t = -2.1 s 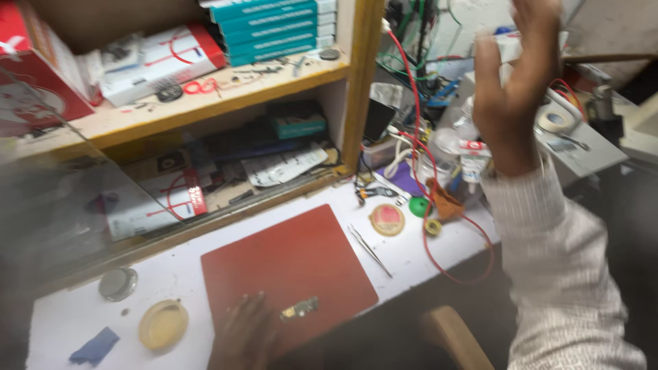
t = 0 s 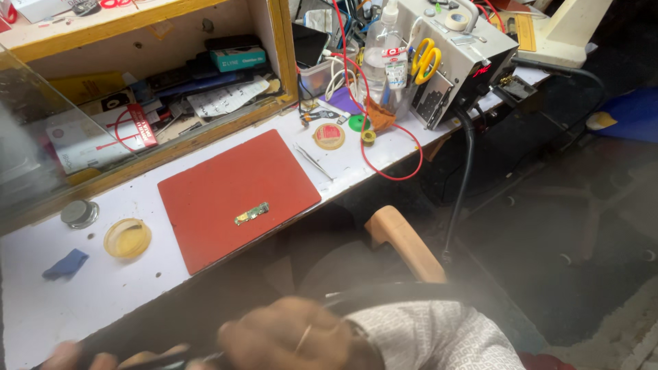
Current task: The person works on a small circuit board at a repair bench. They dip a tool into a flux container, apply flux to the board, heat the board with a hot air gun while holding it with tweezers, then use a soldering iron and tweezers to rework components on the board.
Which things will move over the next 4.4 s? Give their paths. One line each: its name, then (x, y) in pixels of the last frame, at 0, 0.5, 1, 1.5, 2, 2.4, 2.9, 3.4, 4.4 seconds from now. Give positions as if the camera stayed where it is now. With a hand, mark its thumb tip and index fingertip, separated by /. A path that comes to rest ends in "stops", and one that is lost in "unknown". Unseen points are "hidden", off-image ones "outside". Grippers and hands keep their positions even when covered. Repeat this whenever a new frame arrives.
black hot air gun with hose: (175, 361) (43, 345) outside outside hidden outside outside outside hidden
curved metal tweezers: (315, 162) (315, 162) (315, 162) (315, 162) outside outside (187, 24) (240, 104) outside
right hand: (223, 362)/(211, 348) outside (374, 338)/(354, 315) (360, 117)/(365, 116) outside outside (334, 170)/(321, 176) (263, 104)/(259, 104) outside

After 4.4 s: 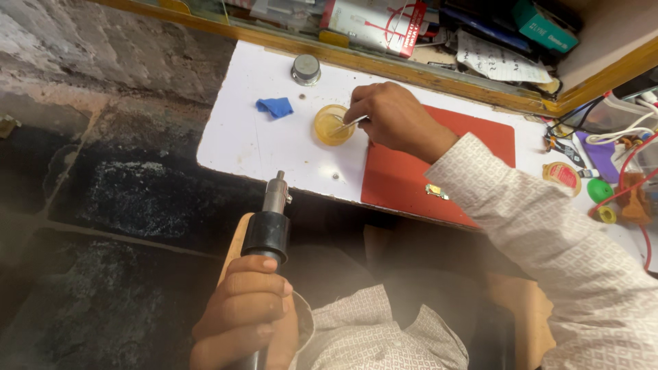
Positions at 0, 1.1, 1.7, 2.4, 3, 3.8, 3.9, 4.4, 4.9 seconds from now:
black hot air gun with hose: (265, 252) (322, 302) outside outside outside (655, 122) (643, 126) (637, 106) (648, 108)
curved metal tweezers: (355, 122) (354, 113) (446, 126) (494, 189) (530, 235) (564, 147) (561, 142) (557, 166) (541, 180)
left hand: (266, 367)/(257, 329) outside outside outside/(648, 174) outside (609, 152)/(651, 124) (596, 169)/(649, 131) (585, 133)/(642, 109) (611, 125)/(643, 112)
right hand: (358, 122)/(341, 119) (379, 111)/(362, 107) (535, 167)/(533, 142) outside outside outside outside outside outside

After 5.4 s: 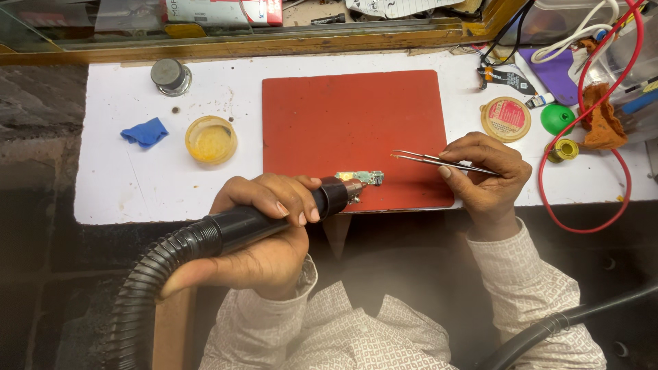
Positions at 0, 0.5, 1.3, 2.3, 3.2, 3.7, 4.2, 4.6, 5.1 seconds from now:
black hot air gun with hose: (286, 212) (285, 211) (286, 215) (301, 211) (299, 211) stops
curved metal tweezers: (445, 163) (439, 169) (434, 176) (442, 175) (435, 180) (428, 181) (424, 183) stops
left hand: (163, 296)/(274, 221) (162, 297)/(274, 221) (163, 301)/(277, 223) (181, 300)/(291, 218) (179, 303)/(289, 219) (177, 302)/(288, 220) stops
right hand: (442, 166)/(447, 155) (439, 171)/(441, 162) (432, 178)/(433, 168) (440, 176)/(442, 167) (433, 179)/(434, 173) (426, 185)/(427, 178) (424, 185)/(423, 177) stops

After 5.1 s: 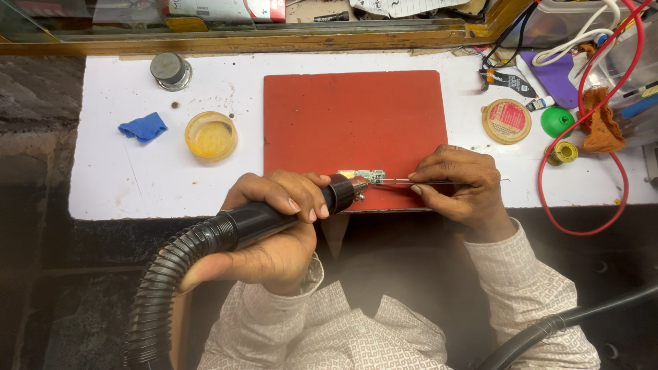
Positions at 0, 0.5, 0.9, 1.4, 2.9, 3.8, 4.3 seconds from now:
black hot air gun with hose: (295, 209) (295, 209) (296, 210) (297, 210) (295, 207) (303, 208) (311, 205)
left hand: (181, 290)/(285, 216) (179, 291)/(284, 216) (181, 293)/(286, 215) (181, 291)/(286, 216) (190, 282)/(290, 211) (195, 287)/(297, 208) (210, 280)/(305, 206)
right hand: (417, 186)/(415, 177) (416, 185)/(416, 177) (417, 185)/(415, 177) (417, 186)/(415, 178) (419, 185)/(417, 178) (424, 183)/(422, 178) (430, 182)/(428, 175)

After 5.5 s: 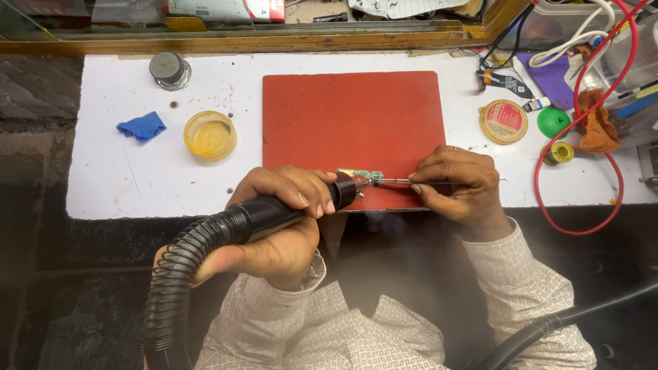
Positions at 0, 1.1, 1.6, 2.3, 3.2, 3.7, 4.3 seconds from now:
black hot air gun with hose: (299, 206) (301, 205) (308, 204) (297, 188) (295, 189) (301, 189) (303, 184)
curved metal tweezers: (416, 181) (438, 154) (441, 160) (418, 168) (420, 167) (420, 167) (426, 163)
left hand: (192, 284)/(294, 208) (195, 293)/(294, 211) (201, 294)/(300, 210) (197, 271)/(293, 193) (196, 271)/(290, 192) (203, 276)/(297, 194) (207, 268)/(299, 188)
right hand: (417, 183)/(415, 178) (436, 153)/(436, 147) (439, 162)/(439, 154) (417, 170)/(416, 162) (421, 170)/(419, 162) (422, 169)/(419, 161) (428, 165)/(426, 159)

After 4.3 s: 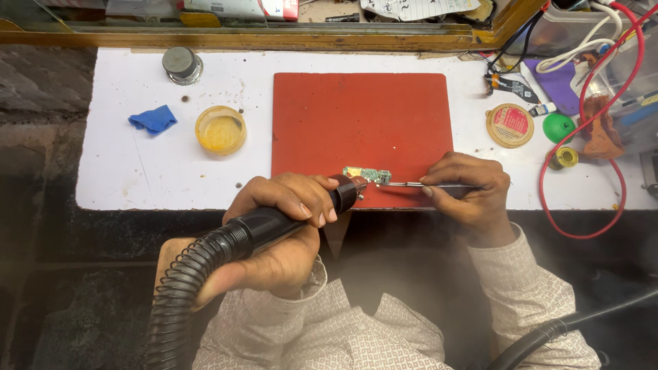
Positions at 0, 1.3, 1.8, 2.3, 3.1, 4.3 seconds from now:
black hot air gun with hose: (298, 213) (222, 237) (377, 173) (527, 112) outside hidden
curved metal tweezers: (428, 185) (475, 158) (467, 171) hidden hidden hidden
left hand: (193, 305)/(294, 217) (251, 270)/(231, 240) unknown
right hand: (429, 187)/(428, 181) (473, 164)/(481, 154) (469, 183)/(470, 171) (542, 326)/(553, 308) outside outside

